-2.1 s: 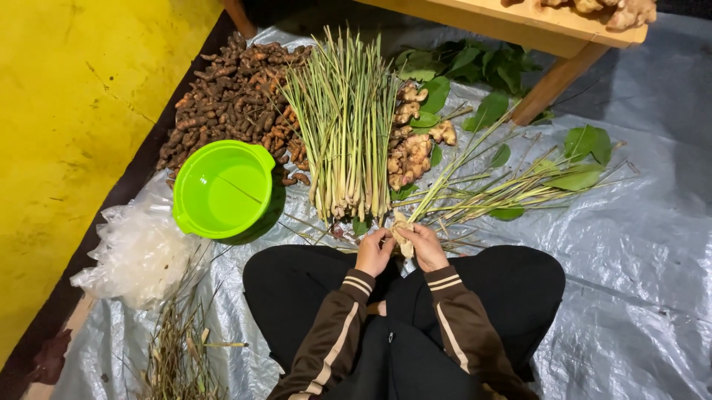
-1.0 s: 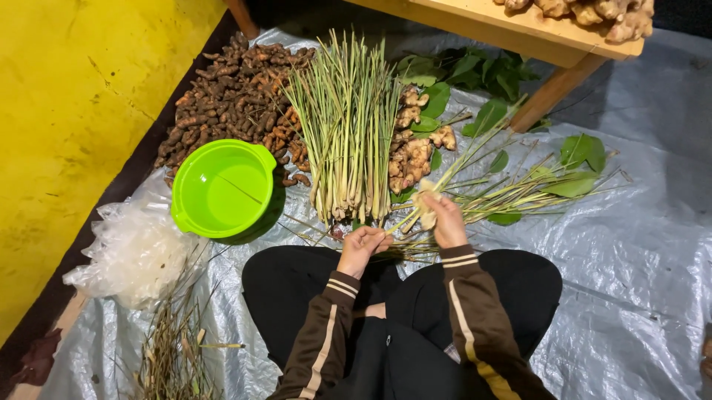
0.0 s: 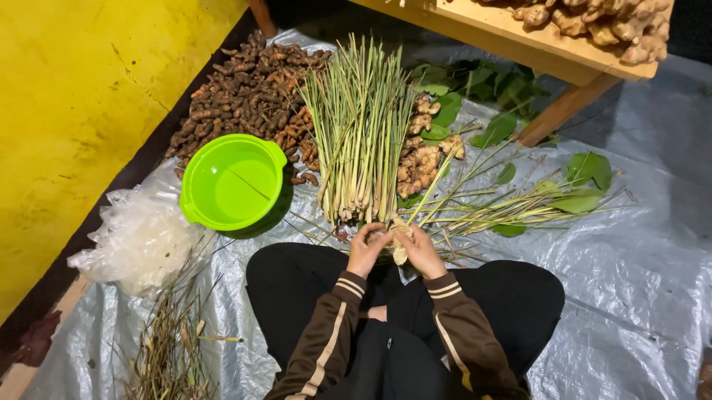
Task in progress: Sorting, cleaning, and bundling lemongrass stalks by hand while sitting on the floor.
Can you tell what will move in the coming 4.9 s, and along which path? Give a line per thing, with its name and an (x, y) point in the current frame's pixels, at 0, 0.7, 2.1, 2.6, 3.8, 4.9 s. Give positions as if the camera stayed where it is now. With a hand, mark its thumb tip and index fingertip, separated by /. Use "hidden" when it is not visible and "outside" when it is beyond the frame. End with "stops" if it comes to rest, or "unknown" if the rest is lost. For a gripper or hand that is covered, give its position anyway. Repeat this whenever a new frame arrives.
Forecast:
crumpled beige wiping cloth: (400, 241) (389, 246) (453, 230) (456, 230) (419, 236) (417, 228)
lemongrass stalk: (439, 173) (380, 153) (362, 109) (369, 106) hidden hidden
lemongrass stalk: (459, 187) (459, 187) (459, 187) (461, 189) (465, 179) (481, 163)
left hand: (393, 235)/(382, 226) (385, 221)/(388, 223) (360, 176)/(345, 159) (421, 227)/(415, 217) (414, 245)/(413, 240) (397, 232)/(403, 235)
right hand: (395, 230)/(397, 230) (383, 245)/(385, 241) (456, 220)/(455, 217) (463, 217)/(460, 217) (419, 224)/(420, 229) (422, 222)/(419, 217)

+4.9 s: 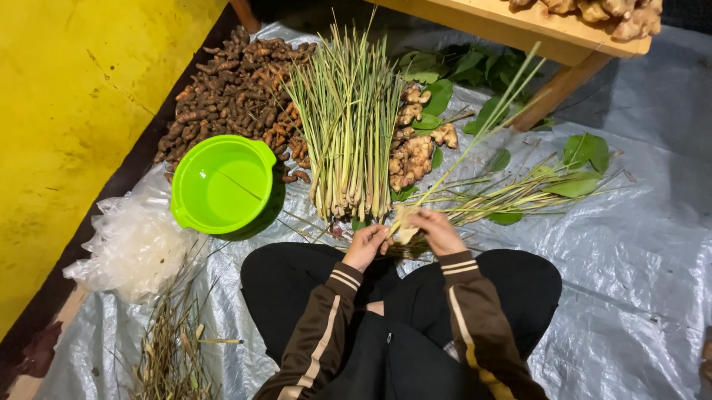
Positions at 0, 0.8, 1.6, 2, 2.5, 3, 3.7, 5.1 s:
crumpled beige wiping cloth: (406, 223) (396, 224) (387, 236) (387, 243) (389, 241) (386, 237) (409, 227) (444, 223)
lemongrass stalk: (464, 156) (447, 135) (334, 136) (350, 131) (349, 132) (367, 130) (350, 99) hidden
lemongrass stalk: hidden hidden hidden hidden hidden (446, 189) (446, 189) (455, 204)
left hand: (387, 229)/(393, 231) (391, 232)/(387, 229) (375, 216)/(378, 214) (384, 222)/(383, 213) (382, 219)/(385, 209) (382, 219)/(376, 213) (354, 176)/(348, 178) (401, 213)/(400, 213)
right hand: (411, 217)/(408, 212) (396, 216)/(394, 207) (389, 233)/(389, 225) (386, 234)/(383, 230) (391, 230)/(385, 228) (378, 235)/(380, 231) (405, 219)/(406, 219) (452, 210)/(453, 211)

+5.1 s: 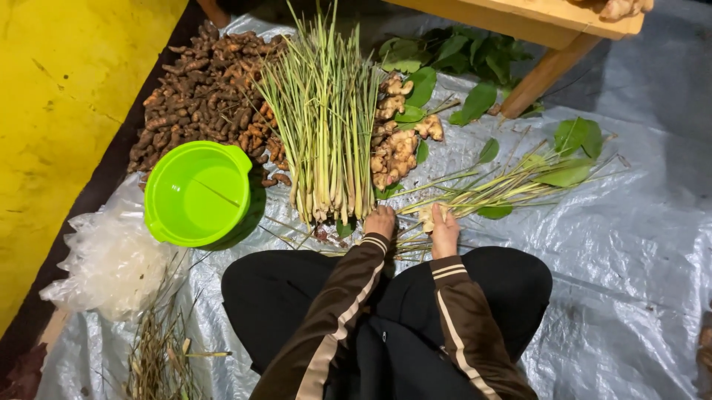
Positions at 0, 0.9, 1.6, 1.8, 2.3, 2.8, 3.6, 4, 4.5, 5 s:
crumpled beige wiping cloth: (429, 217) (393, 221) (387, 227) (392, 221) (407, 208) (377, 233) (372, 237) (367, 240) (370, 248) (370, 241)
lemongrass stalk: (439, 198) (388, 158) (414, 185) (416, 184) (417, 187) (401, 182) (370, 161) (348, 152) (346, 146) (332, 131)
left hand: (387, 209)/(385, 209) (357, 227)/(363, 221) (374, 241)/(377, 236) (374, 240)/(378, 235) (366, 238)/(370, 241) (338, 220)/(352, 218) (364, 220)/(372, 219) (355, 217)/(362, 206) (355, 215)/(358, 202) (348, 195)/(346, 185)
right hand: (437, 204)/(439, 204) (405, 216)/(401, 210) (390, 216)/(391, 221) (396, 210)/(397, 214) (411, 197)/(412, 201) (372, 227)/(372, 225) (366, 243)/(367, 243) (375, 229)/(364, 228) (359, 251)/(360, 247) (359, 241)/(362, 239)

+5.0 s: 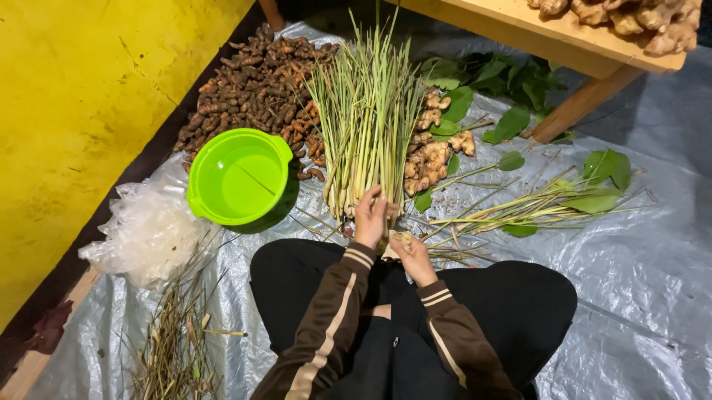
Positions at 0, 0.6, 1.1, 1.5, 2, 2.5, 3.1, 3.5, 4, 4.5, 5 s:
crumpled beige wiping cloth: (398, 242) (450, 220) (478, 215) (475, 218) (499, 216) (461, 206) (473, 203) (474, 204) (442, 206) (417, 232) (443, 209)
lemongrass stalk: (379, 131) (371, 101) (365, 100) hidden hidden hidden hidden hidden hidden hidden hidden
lemongrass stalk: hidden hidden hidden hidden (465, 177) (466, 167) (461, 170) (461, 171) (435, 166) (465, 183) (477, 187)
loose bunch of untrimmed lemongrass with leaves: (532, 207) (532, 207) (532, 207) (532, 207) (532, 207) (505, 170) stops
left hand: (382, 196)/(381, 186) (373, 155)/(367, 151) (373, 152)/(364, 139) (412, 215)/(412, 209) (411, 208)/(413, 203) (426, 213)/(424, 211) (414, 211)/(418, 199) (420, 212)/(416, 210) (407, 209)/(414, 207) (411, 232)/(413, 229) (412, 229)/(413, 228)
right hand: (389, 241)/(390, 240) (444, 218)/(449, 214) (479, 216)/(494, 209) (477, 219)/(489, 212) (502, 218)/(513, 215) (460, 210)/(470, 204) (479, 209)/(491, 203) (478, 205)/(485, 202) (455, 201)/(457, 194) (418, 216)/(418, 212) (456, 199)/(456, 194)

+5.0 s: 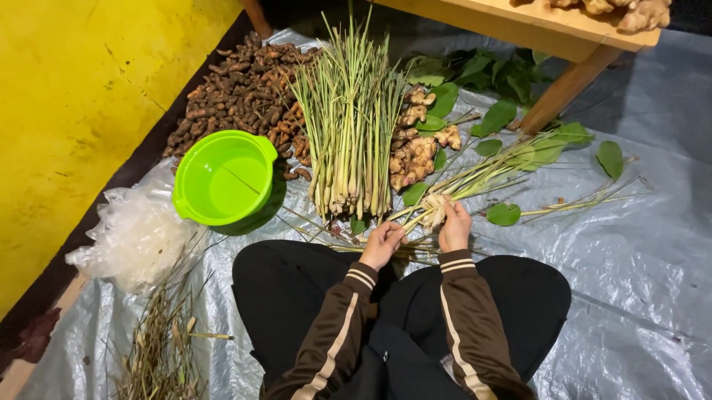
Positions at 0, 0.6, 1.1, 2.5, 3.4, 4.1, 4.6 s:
crumpled beige wiping cloth: (435, 210) (425, 215) (389, 232) (428, 211) (450, 206) (389, 232) (410, 220)
lemongrass stalk: (467, 187) (461, 183) (456, 181) (365, 126) hidden hidden hidden
left hand: (403, 230)/(405, 228) (385, 229)/(386, 226) (386, 231)/(382, 224) (379, 189)/(373, 190) (401, 239)/(396, 236) (381, 228)/(384, 224) (388, 234)/(392, 231)
right hand: (448, 199)/(448, 194) (435, 202)/(434, 198) (388, 225)/(390, 225) (440, 200)/(442, 201) (473, 199)/(472, 198) (393, 224)/(394, 213) (416, 205)/(417, 203)

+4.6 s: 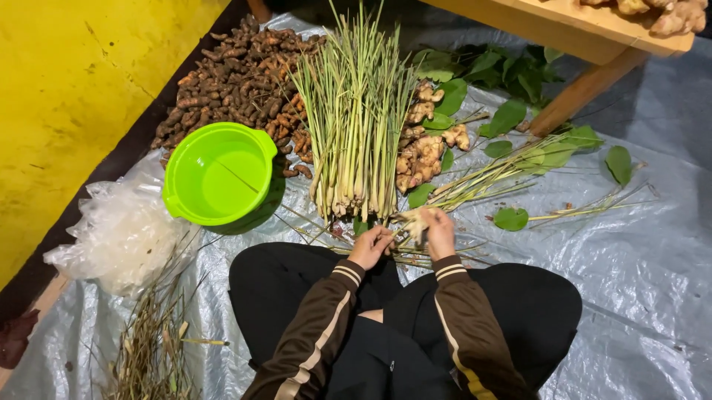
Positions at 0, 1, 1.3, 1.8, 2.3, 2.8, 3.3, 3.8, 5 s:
crumpled beige wiping cloth: (414, 224) (393, 240) (393, 246) (405, 225) (459, 214) (466, 217) (466, 217) (394, 224) (446, 213)
lemongrass stalk: (458, 193) (457, 190) (456, 194) (365, 130) (367, 121) hidden hidden hidden hidden
lemongrass stalk: hidden hidden hidden hidden (464, 190) (471, 191) (467, 181) (420, 151) (469, 201)
left hand: (391, 238)/(395, 235) (385, 226)/(385, 223) (389, 226)/(389, 221) (376, 191)/(372, 192) (374, 183)/(370, 181) (403, 214)/(407, 209) (409, 232)/(408, 231) (383, 232)/(382, 220) (384, 229)/(385, 225)
right hand: (420, 209)/(422, 207) (392, 232)/(394, 223) (387, 238)/(389, 228) (412, 212)/(412, 207) (477, 204)/(478, 205) (489, 209)/(495, 210) (484, 209)/(494, 209) (402, 224)/(402, 212) (460, 199)/(461, 197)

